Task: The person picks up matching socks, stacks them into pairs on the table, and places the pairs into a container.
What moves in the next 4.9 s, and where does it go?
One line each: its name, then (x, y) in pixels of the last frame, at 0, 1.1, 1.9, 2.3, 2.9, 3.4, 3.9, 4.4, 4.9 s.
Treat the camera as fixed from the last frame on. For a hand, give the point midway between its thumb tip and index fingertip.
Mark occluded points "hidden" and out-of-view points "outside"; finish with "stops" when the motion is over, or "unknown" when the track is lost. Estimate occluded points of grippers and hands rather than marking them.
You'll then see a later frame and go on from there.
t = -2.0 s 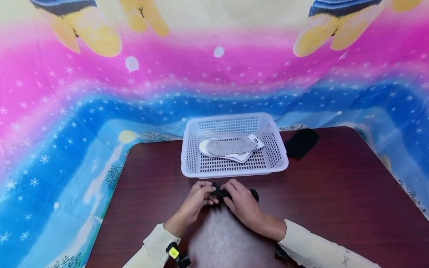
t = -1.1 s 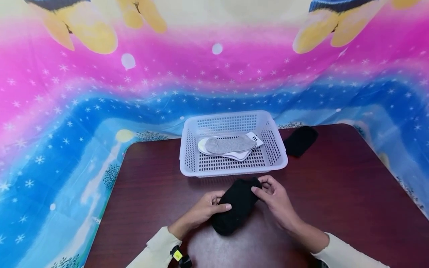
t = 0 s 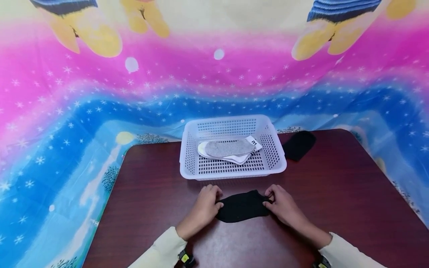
left hand: (225, 200) (240, 218) (239, 220) (245, 218) (241, 218) (289, 207) (314, 168) (300, 164) (299, 165)
right hand: (268, 200) (252, 218) (260, 217) (247, 219) (260, 218) (298, 188) (311, 151) (305, 150) (310, 151)

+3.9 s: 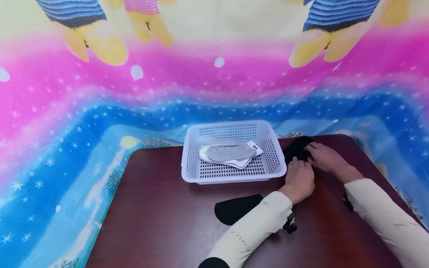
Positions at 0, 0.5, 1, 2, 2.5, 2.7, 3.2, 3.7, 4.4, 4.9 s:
black ankle sock: (298, 149) (298, 149) (298, 153) (308, 186) (301, 225) (290, 240) (247, 246) stops
left hand: (314, 172) (300, 168) (299, 169) (310, 205) (300, 247) (277, 256) (235, 255) (246, 262) (251, 263) (239, 254)
right hand: (311, 155) (305, 154) (310, 156) (320, 187) (313, 225) (302, 246) (264, 260) (259, 263) (260, 258) (272, 255)

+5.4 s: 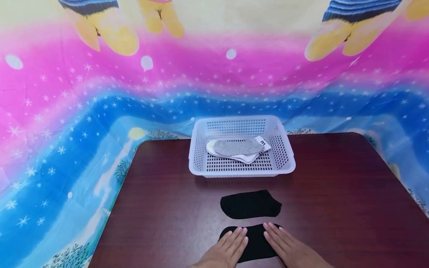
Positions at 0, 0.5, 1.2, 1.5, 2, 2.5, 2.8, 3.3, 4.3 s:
black ankle sock: (255, 242) (255, 242) (252, 245) (255, 244) (255, 240) (253, 236) (240, 224) (248, 216) (257, 227)
left hand: (249, 257) (229, 225) (231, 238) (233, 235) (241, 228) (238, 223) (244, 225) (254, 228) (234, 225)
right hand: (271, 256) (262, 244) (233, 225) (236, 221) (242, 231) (244, 226) (243, 219) (253, 189) (288, 223)

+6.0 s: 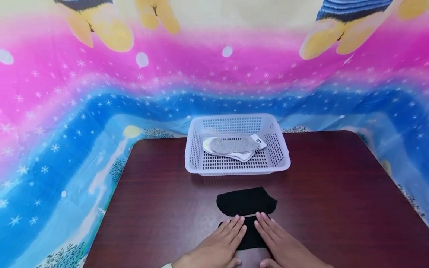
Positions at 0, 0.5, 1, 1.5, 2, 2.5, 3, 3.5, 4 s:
black ankle sock: (250, 232) (250, 232) (252, 232) (255, 238) (252, 233) (249, 208) (247, 201) stops
left hand: (246, 245) (237, 246) (230, 226) (234, 234) (233, 224) (227, 198) (226, 195) (228, 194) (247, 213)
right hand: (260, 243) (272, 243) (277, 226) (279, 236) (277, 233) (273, 202) (268, 192) (266, 191) (250, 209)

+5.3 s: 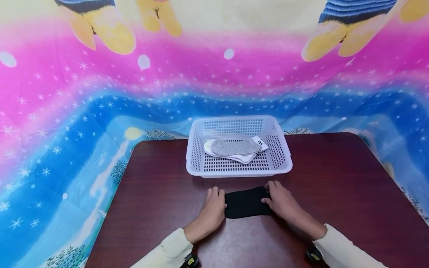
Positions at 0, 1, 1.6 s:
black ankle sock: (247, 203) (247, 206) (243, 175)
left hand: (227, 201) (230, 201) (217, 164)
right hand: (267, 195) (265, 199) (268, 168)

